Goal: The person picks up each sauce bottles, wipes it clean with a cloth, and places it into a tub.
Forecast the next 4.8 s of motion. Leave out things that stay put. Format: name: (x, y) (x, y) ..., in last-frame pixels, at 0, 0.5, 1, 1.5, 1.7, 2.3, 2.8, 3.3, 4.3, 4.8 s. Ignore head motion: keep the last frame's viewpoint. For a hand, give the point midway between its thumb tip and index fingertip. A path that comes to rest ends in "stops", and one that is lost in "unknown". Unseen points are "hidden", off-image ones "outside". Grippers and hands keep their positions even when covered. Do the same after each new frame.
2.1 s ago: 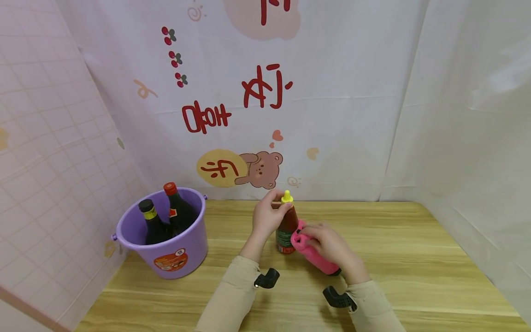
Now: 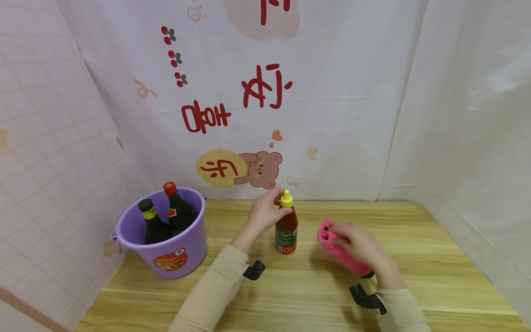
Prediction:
red sauce bottle with yellow cap: (286, 227) (286, 228) (275, 228) (246, 212) (234, 206) (190, 193) (161, 191) (157, 206) (169, 227) (169, 230)
pink cloth: (342, 253) (350, 255) (353, 256) (355, 256) (354, 255) (356, 254) (356, 254) (358, 254) (363, 254) (363, 253)
left hand: (291, 203) (288, 203) (275, 200) (242, 183) (227, 177) (173, 159) (138, 158) (137, 175) (164, 216) (168, 223)
right hand: (332, 243) (340, 243) (342, 243) (344, 243) (344, 242) (346, 241) (346, 241) (347, 241) (353, 242) (354, 241)

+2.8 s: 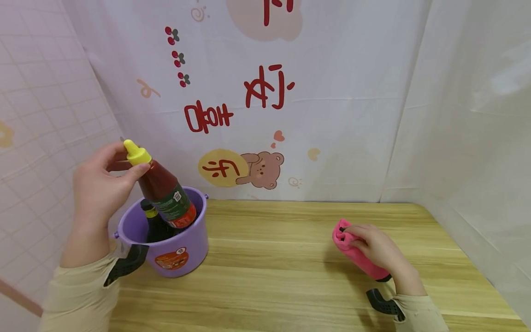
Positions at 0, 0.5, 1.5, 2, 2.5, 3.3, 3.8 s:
red sauce bottle with yellow cap: (163, 190) (159, 204) (170, 226) (171, 229) (171, 227) (169, 221) (169, 227)
pink cloth: (358, 255) (359, 255) (364, 255) (365, 254) (361, 253) (340, 253) (335, 256)
left hand: (141, 157) (140, 173) (166, 215) (170, 222) (169, 220) (175, 204) (218, 217)
right hand: (348, 242) (349, 242) (354, 243) (355, 242) (351, 240) (332, 245) (328, 251)

